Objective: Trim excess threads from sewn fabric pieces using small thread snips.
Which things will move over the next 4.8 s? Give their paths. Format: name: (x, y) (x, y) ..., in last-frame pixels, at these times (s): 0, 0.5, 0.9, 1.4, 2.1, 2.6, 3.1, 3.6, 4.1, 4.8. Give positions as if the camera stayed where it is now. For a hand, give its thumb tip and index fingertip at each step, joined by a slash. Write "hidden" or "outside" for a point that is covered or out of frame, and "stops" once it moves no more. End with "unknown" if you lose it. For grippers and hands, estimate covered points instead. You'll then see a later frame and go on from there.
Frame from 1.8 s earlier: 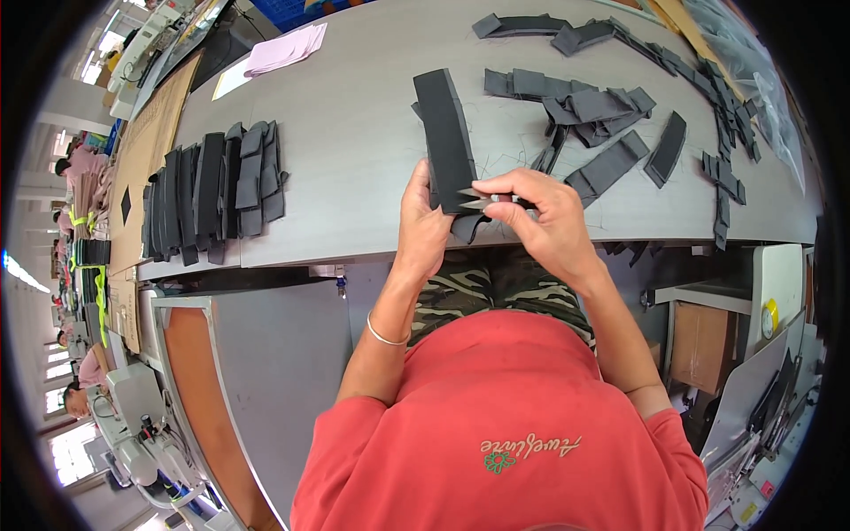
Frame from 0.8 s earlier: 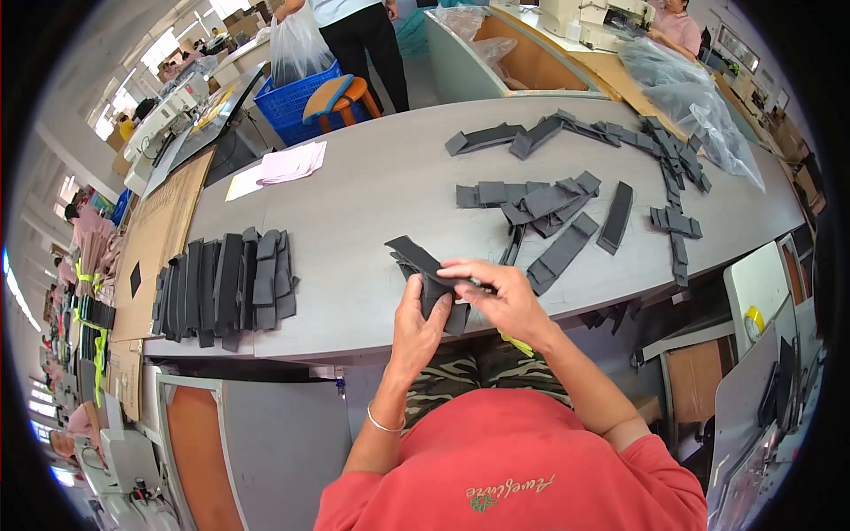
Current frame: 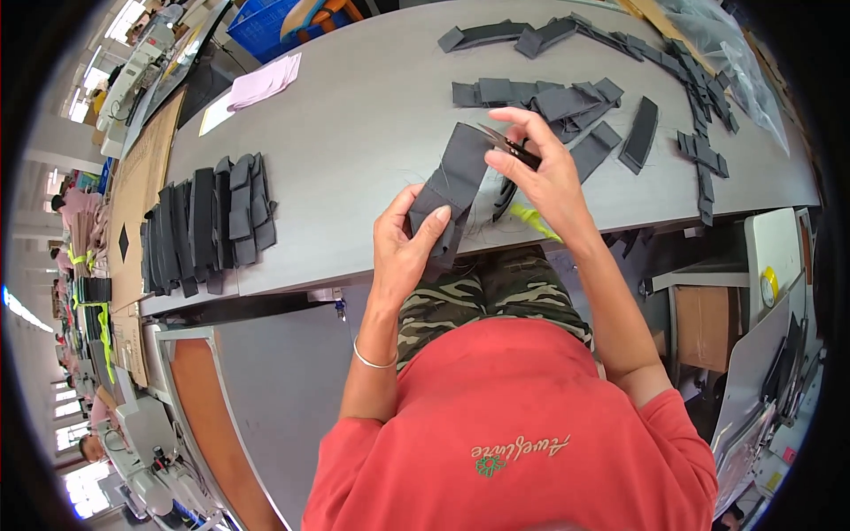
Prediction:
dark gray sewn fabric strap: (452, 189) (451, 187) (455, 192) (460, 207) (462, 177) (455, 184) (438, 182) (411, 170) (424, 175) (417, 182)
black thread snips with neon ribbon: (511, 147) (482, 193) (487, 187) (472, 193) (477, 188) (499, 185) (488, 199) (480, 203) (489, 186) (460, 224)
left hand: (447, 208)/(443, 193) (450, 202)/(444, 190) (451, 207)/(447, 193) (458, 211)/(455, 196) (459, 210)/(455, 196) (455, 206)/(451, 193) (436, 207)/(435, 196) (440, 202)/(425, 181) (416, 201)/(433, 186) (394, 202)/(406, 177)
right hand: (488, 153)/(491, 133) (481, 199)/(479, 183) (487, 194)/(484, 174) (475, 198)/(472, 184) (477, 193)/(477, 180) (487, 189)/(480, 177) (469, 217)/(468, 185) (464, 215)/(448, 175) (466, 196)/(451, 170) (458, 229)/(442, 218)

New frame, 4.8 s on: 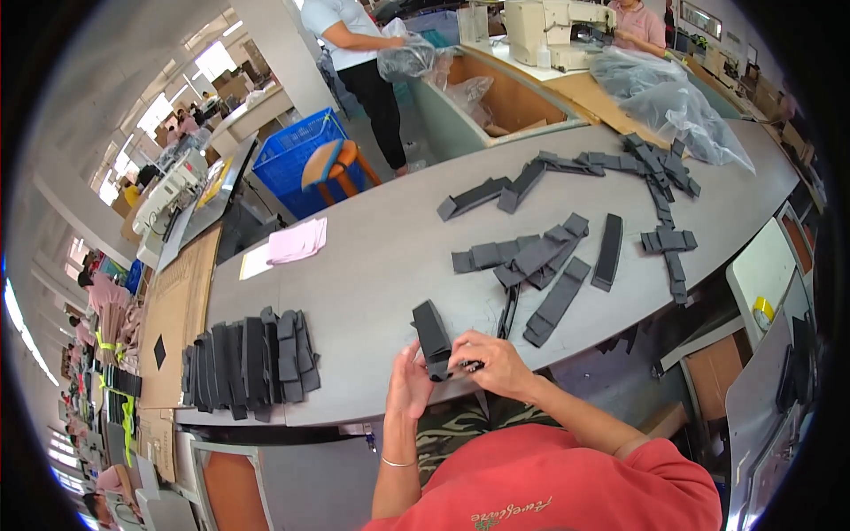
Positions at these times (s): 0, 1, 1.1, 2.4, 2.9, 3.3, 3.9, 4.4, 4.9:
dark gray sewn fabric strap: (432, 337) (424, 296) (425, 291) (409, 288) (412, 290) (414, 290) (456, 324) (440, 347) (442, 354)
black thread snips with neon ribbon: (466, 366) (470, 314) (478, 306) (478, 316) (467, 325) (468, 330) (501, 285) (475, 280) (456, 300)
left hand: (415, 353)/(423, 331) (459, 326)/(444, 308) (457, 321)/(442, 303) (440, 304)/(425, 291) (446, 308)/(430, 296) (449, 309)/(434, 296) (415, 301)/(410, 294) (430, 304)/(436, 300) (439, 312)/(449, 312)
right hand: (465, 369)/(452, 363) (458, 316)/(453, 306) (461, 307)/(454, 300) (477, 320)/(474, 312) (467, 329)/(465, 323) (468, 332)/(463, 326) (476, 296)/(473, 292) (471, 293)/(462, 274) (470, 296)/(457, 291)

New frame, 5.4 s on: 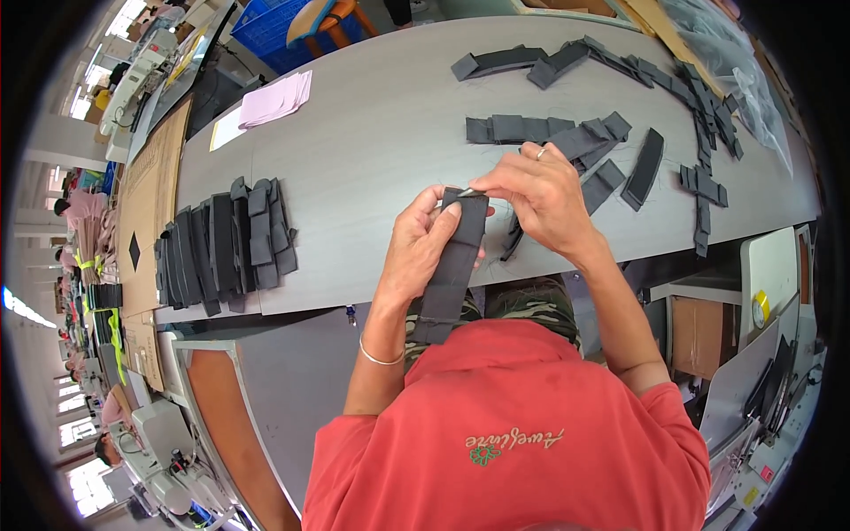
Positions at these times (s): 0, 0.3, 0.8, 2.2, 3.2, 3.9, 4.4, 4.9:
dark gray sewn fabric strap: (454, 258) (450, 262) (451, 263) (484, 269) (472, 280) (475, 289) stops
black thread snips with neon ribbon: (475, 191) (496, 188) (491, 190) (501, 189) (513, 239) (478, 268) (478, 259) (483, 262)
left hand: (455, 202)/(467, 195) (437, 198)/(441, 170) (437, 200)/(444, 175) (456, 231)/(469, 199) (447, 224)/(448, 232) (450, 226)/(450, 236) stops
right hand: (499, 187)/(484, 181) (502, 189)/(494, 179) (497, 192)/(488, 182) (484, 198)/(484, 191) (497, 245)/(494, 234) (479, 271)/(476, 258) (482, 263)/(479, 253) (487, 267)/(484, 255)

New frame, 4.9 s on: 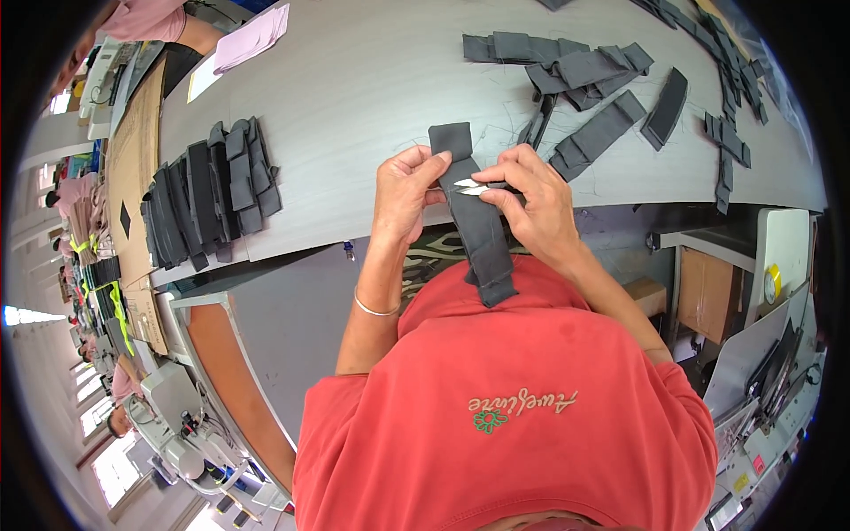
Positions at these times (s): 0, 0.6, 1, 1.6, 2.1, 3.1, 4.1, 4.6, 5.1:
dark gray sewn fabric strap: (475, 218) (475, 215) (467, 216) (449, 119) (440, 112) (504, 130) (493, 116) (466, 143) (455, 138)
black thread snips with neon ribbon: (483, 187) (475, 185) (467, 200) (543, 127) (570, 121) (542, 117) (515, 154) (499, 160) (503, 119)
left hand: (445, 151)/(445, 164) (448, 152)/(441, 168) (441, 149)/(437, 159) (386, 88)/(388, 79) (365, 96)/(363, 79) (482, 187)/(484, 139) (478, 138)/(467, 105) (467, 140)/(458, 108) (456, 143)/(433, 96)
right hand: (488, 193)/(484, 180) (474, 200)/(472, 170) (462, 205)/(461, 191) (510, 116)/(512, 119) (538, 109)/(540, 115) (510, 112)/(514, 137) (489, 154)/(496, 109) (481, 175)/(472, 125) (489, 127)/(478, 105)

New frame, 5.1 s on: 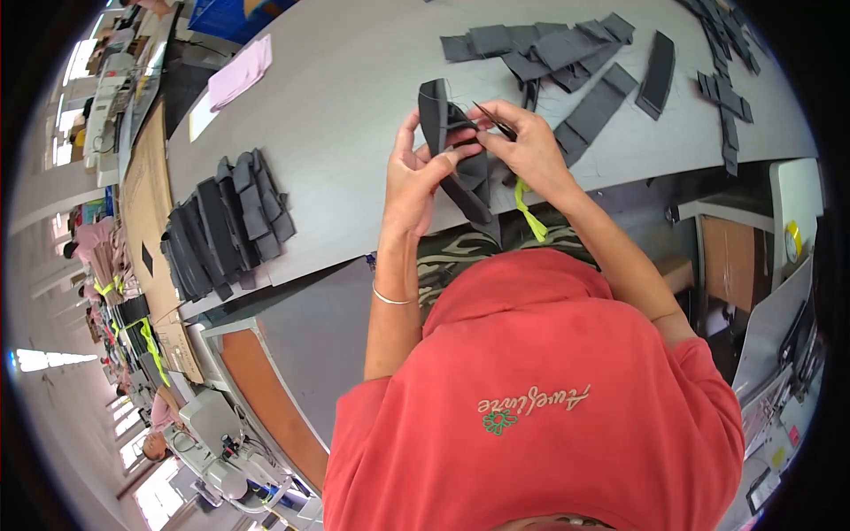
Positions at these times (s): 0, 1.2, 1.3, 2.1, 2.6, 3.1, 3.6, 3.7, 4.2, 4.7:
dark gray sewn fabric strap: (453, 150) (415, 148) (415, 149) (419, 158) (425, 159) (430, 160) (446, 185) (450, 187) (464, 199) (461, 205)
black thread snips with neon ribbon: (497, 123) (470, 179) (471, 180) (493, 168) (484, 170) (476, 173) (504, 138) (503, 138) (458, 136) (494, 114)
left hand: (454, 156)/(426, 112) (441, 164)/(396, 130) (442, 166)/(395, 131) (438, 172)/(384, 133) (464, 183)/(393, 129) (452, 161)/(404, 125) (440, 160)/(414, 123) (442, 163)/(423, 126) (460, 168)/(452, 142) (456, 174)/(449, 143)
right hand: (485, 134)/(470, 114) (484, 182)/(485, 176) (484, 182)/(485, 176) (493, 174)/(485, 163) (474, 161)/(480, 152) (483, 165)/(484, 164) (496, 144)/(491, 131) (489, 143)/(484, 128) (469, 139)/(462, 129) (475, 136)/(468, 111)

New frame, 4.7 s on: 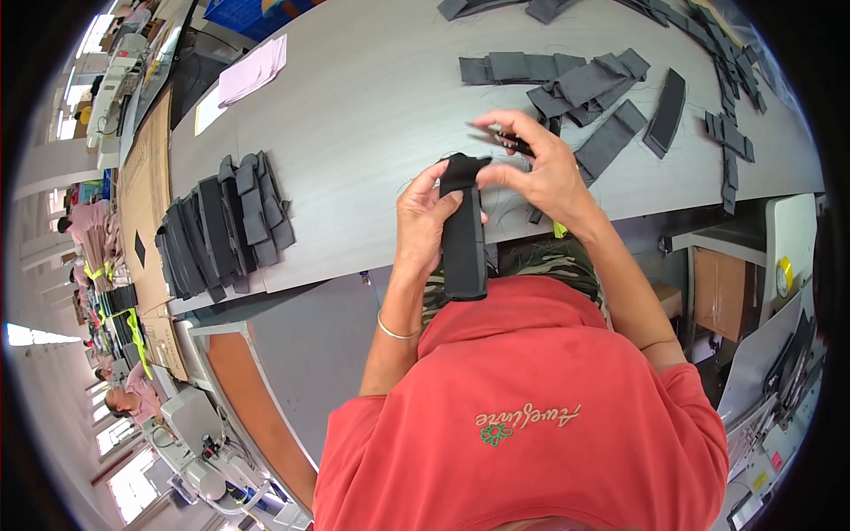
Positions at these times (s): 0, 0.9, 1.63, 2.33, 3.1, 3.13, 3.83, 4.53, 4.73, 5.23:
dark gray sewn fabric strap: (464, 226) (460, 195) (451, 203) (446, 197) (490, 179) (492, 182) (457, 174) (471, 191) stops
black thread snips with neon ribbon: (506, 138) (485, 176) (504, 179) (485, 176) (593, 116) (596, 122) (495, 172) (491, 153) (494, 157) (503, 148)
left hand: (461, 194)/(457, 163) (468, 194)/(439, 141) (449, 182)/(437, 173) (453, 194)/(438, 162) (501, 209)/(488, 154) (502, 207)/(494, 160) (435, 152)/(448, 165) (457, 171)/(458, 194) stops
right hand: (485, 159)/(481, 133) (481, 178)/(478, 169) (499, 180)/(495, 174) (489, 172)/(486, 171) (544, 124)/(554, 122) (547, 124)/(560, 122) (484, 177)/(470, 163) (510, 148)/(498, 142) (511, 152)/(499, 147) (516, 145)/(504, 141)

